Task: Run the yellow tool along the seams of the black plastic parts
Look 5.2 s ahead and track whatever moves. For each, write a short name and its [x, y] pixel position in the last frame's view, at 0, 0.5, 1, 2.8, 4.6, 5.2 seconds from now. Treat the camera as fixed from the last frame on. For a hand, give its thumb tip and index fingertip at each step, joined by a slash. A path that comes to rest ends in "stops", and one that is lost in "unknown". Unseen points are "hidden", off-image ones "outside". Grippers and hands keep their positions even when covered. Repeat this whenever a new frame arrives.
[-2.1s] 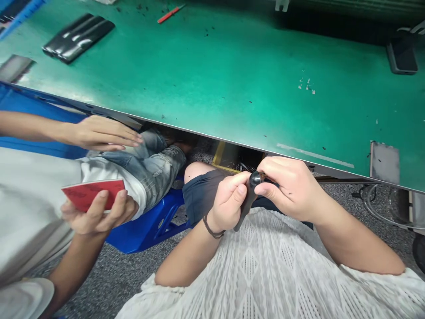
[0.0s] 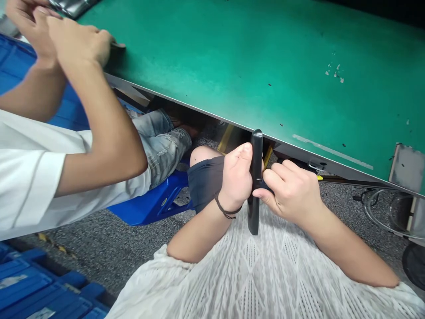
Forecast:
long black plastic part: [255, 182] [253, 174] [243, 151] [243, 43] [233, 63] [233, 63]
yellow hand tool: [319, 178] [313, 181] [307, 186] [281, 187] [269, 172] [265, 182]
left hand: [250, 137]/[257, 163] [242, 129]/[254, 152] [213, 101]/[235, 126] [240, 23]/[249, 30] [179, 91]/[193, 107] [263, 164]/[263, 168]
right hand: [253, 188]/[269, 186] [251, 192]/[266, 193] [243, 211]/[265, 203] [281, 188]/[276, 182] [270, 177]/[264, 171] [259, 171]/[259, 178]

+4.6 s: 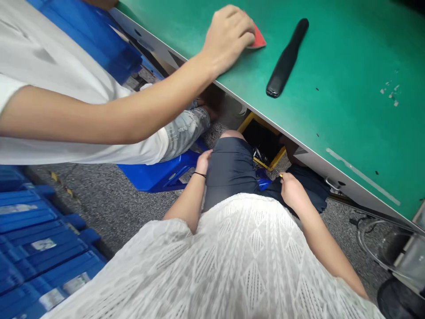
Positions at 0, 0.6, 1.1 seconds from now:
yellow hand tool: [282, 176] [279, 187] [282, 181]
left hand: [222, 75]/[229, 95] [282, 169]/[280, 172] [256, 173]/[251, 175]
right hand: [282, 182]/[276, 175] [276, 175]/[273, 182] [282, 167]/[278, 171]

